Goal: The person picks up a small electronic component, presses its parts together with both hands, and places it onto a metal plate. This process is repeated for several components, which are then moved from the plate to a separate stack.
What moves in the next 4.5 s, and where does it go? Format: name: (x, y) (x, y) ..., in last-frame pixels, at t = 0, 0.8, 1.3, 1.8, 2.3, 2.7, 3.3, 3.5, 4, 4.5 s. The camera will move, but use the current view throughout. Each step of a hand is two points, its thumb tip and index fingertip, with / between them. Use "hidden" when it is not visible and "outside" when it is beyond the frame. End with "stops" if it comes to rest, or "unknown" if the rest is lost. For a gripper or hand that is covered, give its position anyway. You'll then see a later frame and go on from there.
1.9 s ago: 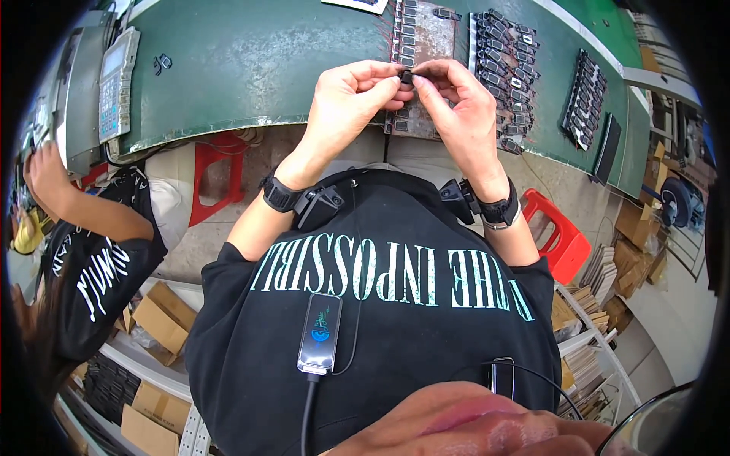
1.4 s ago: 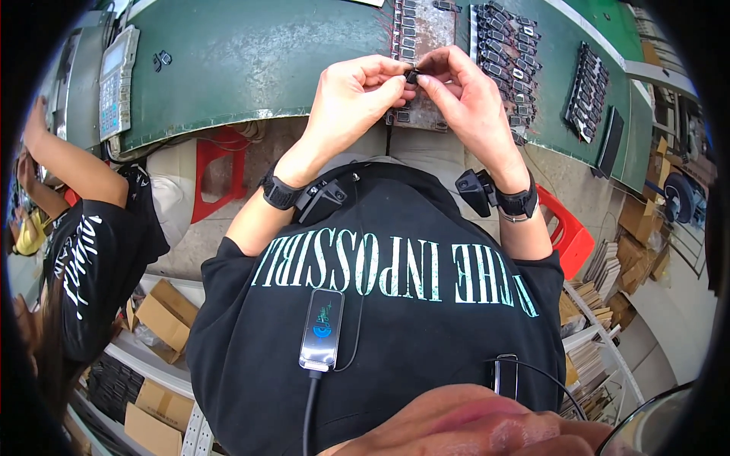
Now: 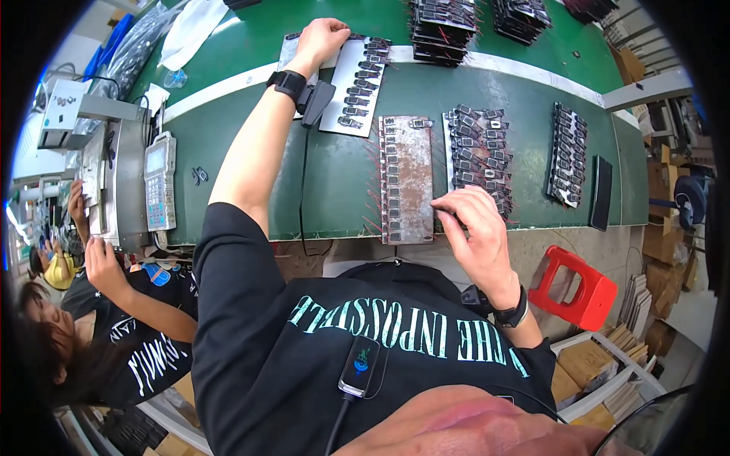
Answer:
black plastic speaker housing: hidden hidden hidden hidden hidden (255, 150) (354, 152) (379, 161) (382, 161) (386, 164)
black plastic speaker housing: (202, 173) (202, 173) (202, 173) (227, 165) (262, 154) (246, 163) stops
black plastic speaker housing: (195, 176) (195, 176) (195, 176) (229, 158) (267, 141) stops
small wired speaker: (437, 206) (441, 210) (425, 231) (444, 219) (434, 197) (426, 198) (378, 160) (383, 160) stops
left hand: (347, 31)/(342, 29) (358, 71)/(378, 63) (286, 141)/(289, 123) (207, 170)/(186, 161) (275, 159)/(257, 137) (287, 157)/(272, 153) (349, 168)/(340, 155) (366, 167)/(366, 155) (371, 165)/(375, 155) (373, 173)/(375, 159)
right hand: (445, 215)/(442, 204) (448, 217)/(446, 208) (438, 237)/(433, 227) (452, 223)/(446, 211) (447, 202)/(440, 183) (438, 203)/(430, 184) (391, 167)/(385, 153) (393, 164)/(390, 151) (394, 165)/(391, 154) (397, 166)/(397, 157)

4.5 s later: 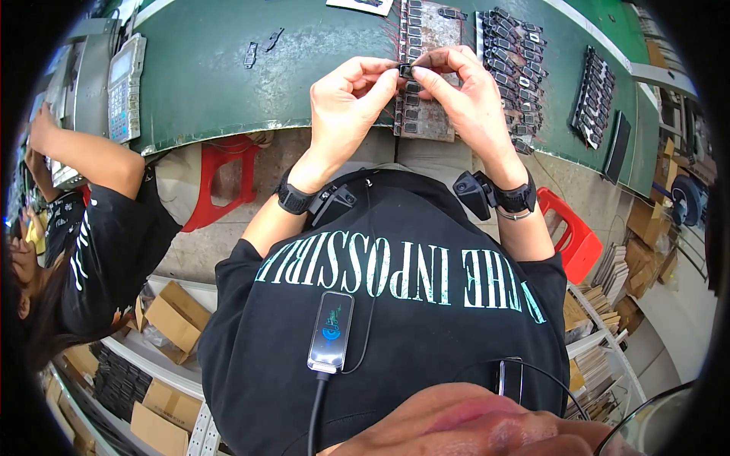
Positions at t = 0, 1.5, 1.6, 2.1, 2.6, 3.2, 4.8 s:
black plastic speaker housing: (405, 71) (408, 75) (410, 75) (412, 80) (438, 37) (457, 23) (450, 21)
small wired speaker: (406, 71) (409, 75) (411, 75) (412, 80) (436, 37) (453, 23) hidden
left hand: (391, 77)/(393, 65) (398, 78)/(402, 69) (399, 79)/(402, 70) (400, 85)/(404, 76) (423, 31)/(421, 29) (444, 32)/(439, 19) (262, 63)/(247, 57)
right hand: (418, 75)/(417, 66) (418, 77)/(415, 69) (418, 77)/(415, 69) (420, 84)/(421, 67) (483, 84)/(484, 58) (439, 131)/(433, 116) (440, 78)/(436, 56)

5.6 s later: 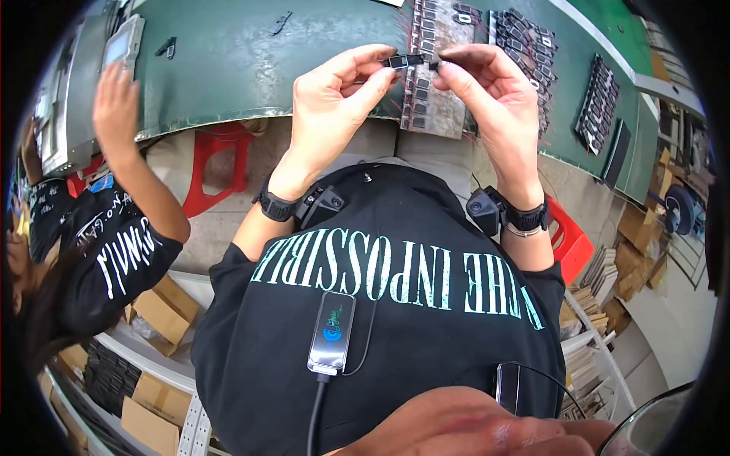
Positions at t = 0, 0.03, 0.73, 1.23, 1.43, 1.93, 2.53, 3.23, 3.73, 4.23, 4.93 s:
black plastic speaker housing: (403, 60) (408, 62) (415, 78) (420, 86) (420, 87) (423, 93) (418, 86) (418, 91) (445, 58) (464, 33) (467, 35)
black plastic speaker housing: (281, 23) (281, 23) (281, 23) (281, 23) (281, 23) (281, 23) (281, 23) (281, 23) (281, 23) (281, 23) (307, 22)
small wired speaker: (436, 66) (437, 65) (417, 78) (421, 86) (421, 87) (424, 93) (419, 86) (420, 91) (445, 58) (464, 33) hidden
small wired speaker: hidden hidden hidden hidden hidden hidden hidden hidden hidden (428, 58) (458, 69)
left hand: (388, 75)/(385, 45) (393, 78)/(391, 47) (401, 91)/(406, 64) (406, 95)/(413, 72) (407, 95)/(413, 71) (409, 100)/(417, 77) (405, 93)/(410, 72) (405, 96)/(412, 78) (408, 89)/(413, 72) (392, 91)/(399, 79) (299, 27)/(293, 19)
right hand: (448, 72)/(444, 55) (449, 72)/(445, 55) (430, 84)/(427, 72) (433, 87)/(427, 79) (432, 89)/(427, 77) (435, 92)/(427, 77) (431, 88)/(426, 81) (429, 92)/(426, 84) (459, 67)/(456, 52) (473, 33)/(475, 26) (464, 77)/(462, 66)

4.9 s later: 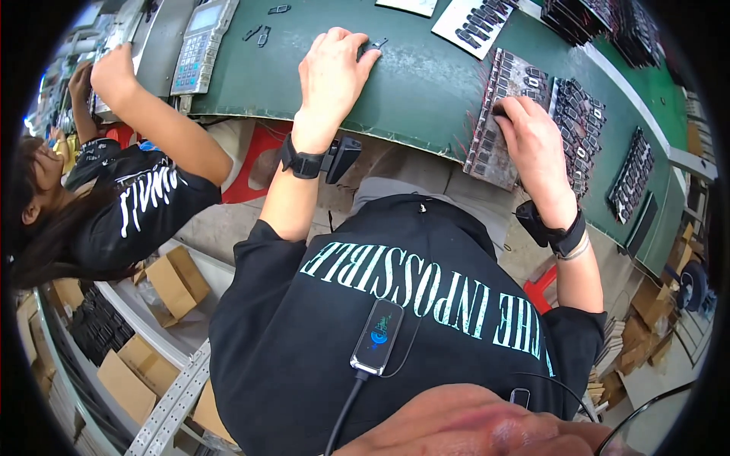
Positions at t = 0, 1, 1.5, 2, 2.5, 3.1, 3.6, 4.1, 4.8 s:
black plastic speaker housing: (374, 46) (377, 73) (375, 57) (437, 90) (440, 102) (447, 110) (452, 120) (517, 98) hidden
small wired speaker: (498, 109) (480, 103) (483, 91) (450, 88) (440, 99) (445, 106) (452, 117) (518, 95) hidden
left hand: (367, 49)/(363, 41) (374, 84)/(369, 69) (374, 72)/(369, 58) (425, 99)/(429, 77) (430, 110)/(437, 89) unknown
right hand: (503, 118)/(503, 108) (490, 118)/(488, 98) (484, 104)/(493, 94) (459, 98)/(460, 85) (450, 103)/(451, 94) (453, 109)/(452, 101) (461, 126)/(465, 110) (524, 97)/(528, 88) (517, 113)/(518, 100)

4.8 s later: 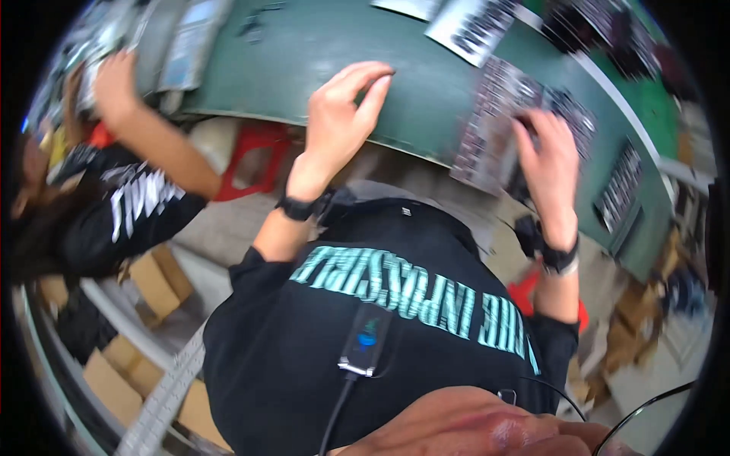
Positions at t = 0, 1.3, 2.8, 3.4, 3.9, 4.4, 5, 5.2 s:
stack of metal plates with components: (567, 135) (567, 135) (567, 135) (577, 194) (581, 180) (580, 179) (591, 183) (607, 203)
left hand: (383, 84)/(386, 71) (505, 97)/(523, 90) (534, 158)/(530, 130) (548, 178)/(544, 148) (561, 165)/(556, 142) (575, 154)/(568, 148) (594, 157)/(588, 155) (620, 172)/(624, 183)
right hand: (519, 127)/(520, 115) (481, 215)/(462, 214) (566, 247)/(570, 236) (590, 199)/(581, 180) (596, 184)/(589, 168) (596, 184)/(591, 172) (605, 187)/(601, 174) (624, 203)/(620, 192)

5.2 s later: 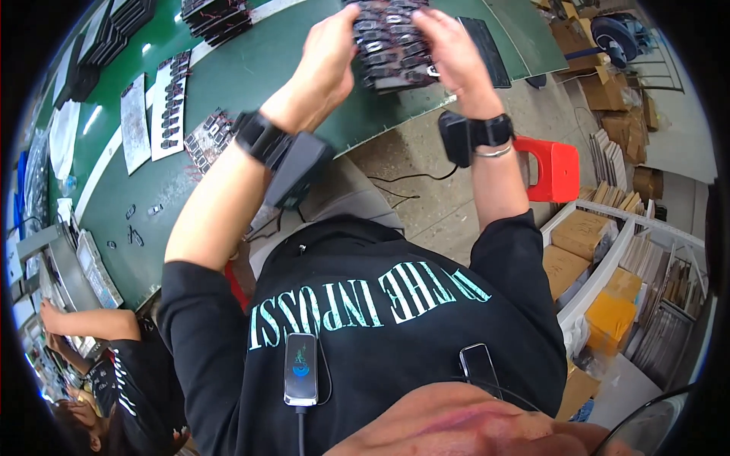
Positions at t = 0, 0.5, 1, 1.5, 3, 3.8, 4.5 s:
black plastic speaker housing: (154, 210) (154, 210) (154, 210) (154, 210) (191, 194) (228, 170) (232, 171)
small wired speaker: hidden hidden hidden hidden (238, 163) (230, 168) (238, 178)
stack of metal plates with components: (392, 40) (425, 38) (404, 28) stops
left hand: (350, 4)/(373, 4) (407, 1)/(425, 9) (254, 96)/(261, 75) (243, 228)/(221, 209) (190, 209)/(178, 204) (217, 188)/(206, 173) (222, 196)/(213, 184)
right hand: (418, 15)/(405, 13) (446, 13)/(438, 14) (483, 31)/(481, 20) (256, 121)/(247, 114) (243, 171)/(236, 159) (230, 165)/(228, 158) (244, 179)/(238, 171)

